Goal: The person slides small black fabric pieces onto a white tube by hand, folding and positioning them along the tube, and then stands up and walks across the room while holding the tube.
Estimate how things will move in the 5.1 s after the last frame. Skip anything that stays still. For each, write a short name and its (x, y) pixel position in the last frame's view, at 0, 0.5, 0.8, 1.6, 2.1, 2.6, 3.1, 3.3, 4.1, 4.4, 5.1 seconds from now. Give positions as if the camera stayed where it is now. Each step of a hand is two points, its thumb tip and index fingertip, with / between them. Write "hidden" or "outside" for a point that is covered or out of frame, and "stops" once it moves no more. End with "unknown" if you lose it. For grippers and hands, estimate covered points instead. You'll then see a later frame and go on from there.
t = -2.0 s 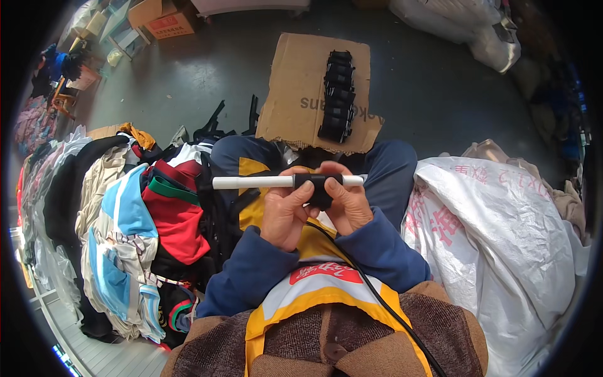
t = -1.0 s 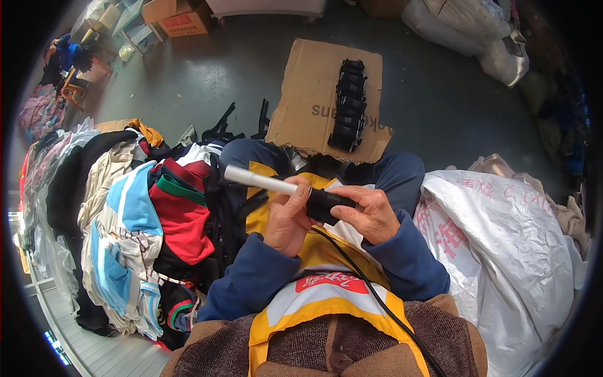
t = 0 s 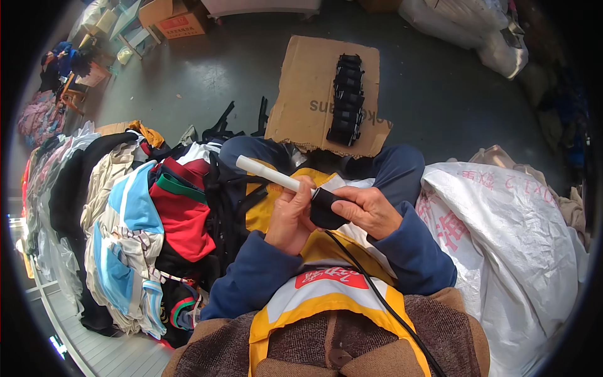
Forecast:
white tube: (292, 184) (240, 205) (300, 214) (284, 170) (288, 173) (287, 177) (294, 181) (292, 178) (290, 185) stops
black fabric strip: (327, 208) (323, 215) (329, 218) (324, 190) (328, 197) (327, 197) (325, 203) (325, 200) (320, 205) (322, 203) (321, 211)
left hand: (306, 185)/(312, 185) (310, 222)/(318, 208) (285, 218)/(294, 205) (323, 198)/(320, 181) (321, 197)/(324, 188) (322, 202)/(319, 184) (323, 199)/(319, 178) (323, 199)/(319, 177) (325, 205)/(322, 183) (323, 204)/(321, 185) (319, 205)/(308, 188)
right hand: (333, 209)/(328, 199) (333, 219)/(327, 209) (338, 222)/(331, 217) (330, 194)/(328, 194) (332, 204)/(333, 188) (327, 204)/(335, 180) (333, 201)/(329, 185) (329, 204)/(328, 186) (330, 208)/(322, 192) (330, 209)/(327, 190) (334, 207)/(327, 213)

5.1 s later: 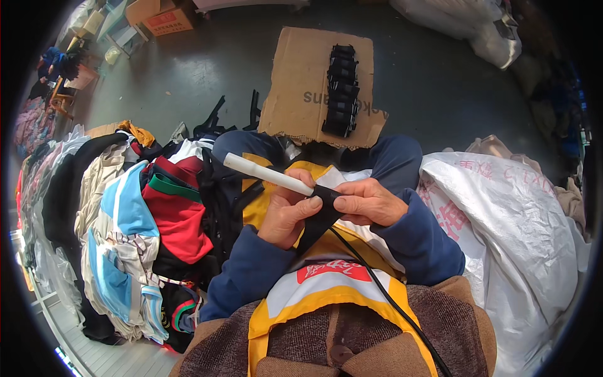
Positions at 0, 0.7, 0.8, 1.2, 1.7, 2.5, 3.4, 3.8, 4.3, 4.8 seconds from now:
white tube: (292, 184) (299, 177) (302, 169) (304, 160) (303, 164) (285, 167) (293, 179) (293, 184) (296, 182) (299, 183)
black fabric strip: (323, 205) (325, 201) (327, 198) (329, 190) (330, 191) (318, 177) (324, 182) (325, 183) (329, 186) (329, 192)
left hand: (321, 199)/(309, 182) (325, 203)/(325, 191) (322, 202)/(320, 194) (321, 197)/(317, 194) (321, 193)/(321, 191) (305, 172)/(302, 160) (309, 178)/(308, 166) (312, 175)/(313, 170) (319, 181)/(318, 172) (318, 180)/(312, 169)
right hand: (337, 201)/(329, 207) (336, 200)/(329, 193) (337, 203)/(332, 193) (333, 196)/(338, 180) (337, 194)/(337, 185) (349, 187)/(354, 165) (342, 177)/(342, 160) (331, 188)/(336, 169) (334, 194)/(337, 176) (341, 188)/(346, 170)

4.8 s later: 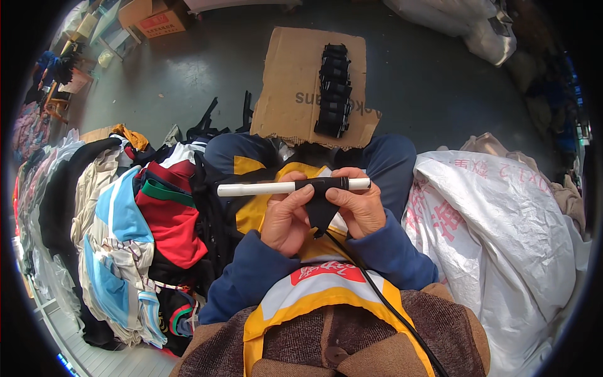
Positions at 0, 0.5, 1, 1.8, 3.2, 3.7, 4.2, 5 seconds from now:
white tube: (290, 188) (295, 188) (295, 189) (289, 190) (240, 187) (199, 145) (309, 200) (295, 142)
black fabric strip: (321, 195) (325, 191) (323, 190) (318, 192) (305, 214) (315, 215) (312, 215) (311, 175)
left hand: (309, 184)/(304, 172) (316, 198)/(320, 179) (315, 196)/(309, 177) (300, 192)/(294, 180) (306, 193)/(286, 200) (195, 152)/(189, 159) (303, 218)/(300, 210) (301, 171)/(298, 168)
right hand: (333, 191)/(338, 173) (340, 190)/(343, 170) (335, 187)/(334, 176) (337, 192)/(336, 180) (305, 221)/(302, 209) (318, 219)/(315, 222) (304, 219)/(305, 212) (319, 178)/(318, 174)

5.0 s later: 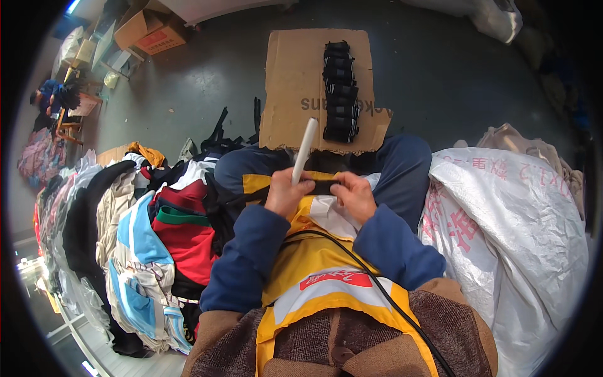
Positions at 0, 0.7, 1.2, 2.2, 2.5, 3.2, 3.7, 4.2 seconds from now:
white tube: (303, 155) (285, 115) (302, 115) (214, 208) (214, 215) (328, 241) (272, 206) (272, 212)
black fabric strip: (322, 188) (303, 138) (313, 134) stops
black fabric strip: hidden hidden hidden hidden hidden (308, 207) (296, 185) (296, 222)
left hand: (312, 183)/(309, 181) (294, 138)/(292, 135) (299, 135)/(293, 130) (225, 227)/(222, 227) (227, 232)/(228, 236) (314, 264)/(316, 259) (283, 215)/(298, 219) (301, 221)/(297, 218)
right hand: (331, 189)/(330, 185) (335, 165)/(334, 162) (314, 160)/(313, 136) (340, 180)/(339, 177) (344, 178)/(343, 176) (312, 192)/(303, 182) (312, 215)/(306, 219) (300, 232)/(299, 207)

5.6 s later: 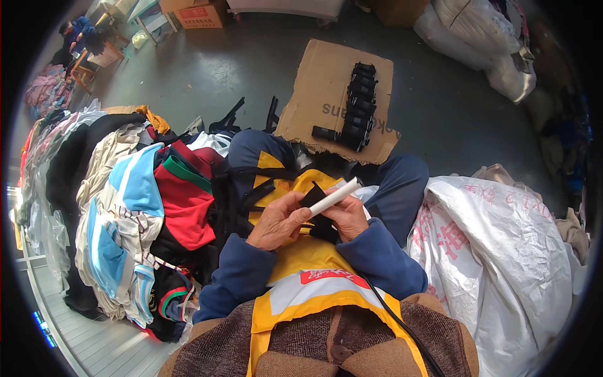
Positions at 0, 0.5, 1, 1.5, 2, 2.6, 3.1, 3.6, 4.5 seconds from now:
white tube: (318, 207) (314, 206) (313, 207) (306, 208) (308, 208) (308, 204) (307, 206) (310, 206) (305, 209)
left hand: (309, 211)/(309, 201) (307, 212)/(304, 206) (308, 216)/(306, 205) (307, 211)/(309, 204) (305, 202)/(296, 204) (309, 206)/(308, 202) (312, 210)/(312, 194) (312, 211)/(316, 192) (318, 208)/(316, 198)
right hand: (318, 207)/(317, 195) (324, 202)/(324, 189) (327, 199)/(329, 183) (329, 197)/(333, 174) (327, 198)/(323, 189) (326, 196)/(325, 192) (324, 196)/(322, 191) (327, 192)/(325, 186) (330, 193)/(332, 184)

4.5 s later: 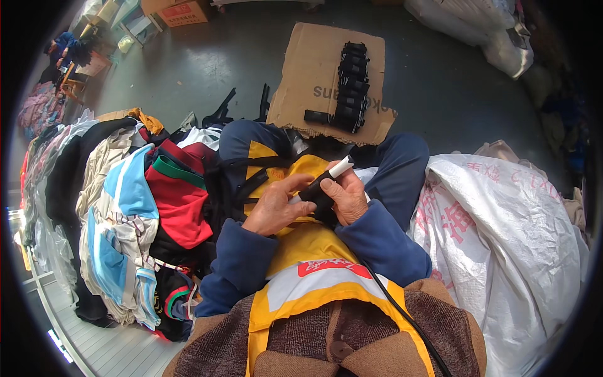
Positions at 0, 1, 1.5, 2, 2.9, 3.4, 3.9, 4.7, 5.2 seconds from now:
white tube: (300, 197) (325, 163) (330, 168) (329, 172) (315, 167) (297, 172) (297, 170) (281, 164) (286, 160)
black fabric strip: (318, 194) (312, 183) (324, 181) (324, 184) (336, 175) (322, 176) (319, 183) (309, 184) (314, 188)
left hand: (313, 195)/(311, 185) (311, 181)/(312, 164) (318, 181)/(314, 162) (317, 188)/(313, 178) (282, 173)/(280, 163) (328, 180)/(319, 162) (305, 164)/(314, 167) (303, 167)/(304, 165) (314, 178)/(315, 168)
right hand: (324, 179)/(327, 170) (320, 181)/(318, 177) (324, 172)/(321, 163) (328, 172)/(334, 163) (352, 157)/(354, 151) (342, 166)/(341, 160) (325, 181)/(334, 166) (320, 182)/(322, 163) (328, 188)/(320, 183)

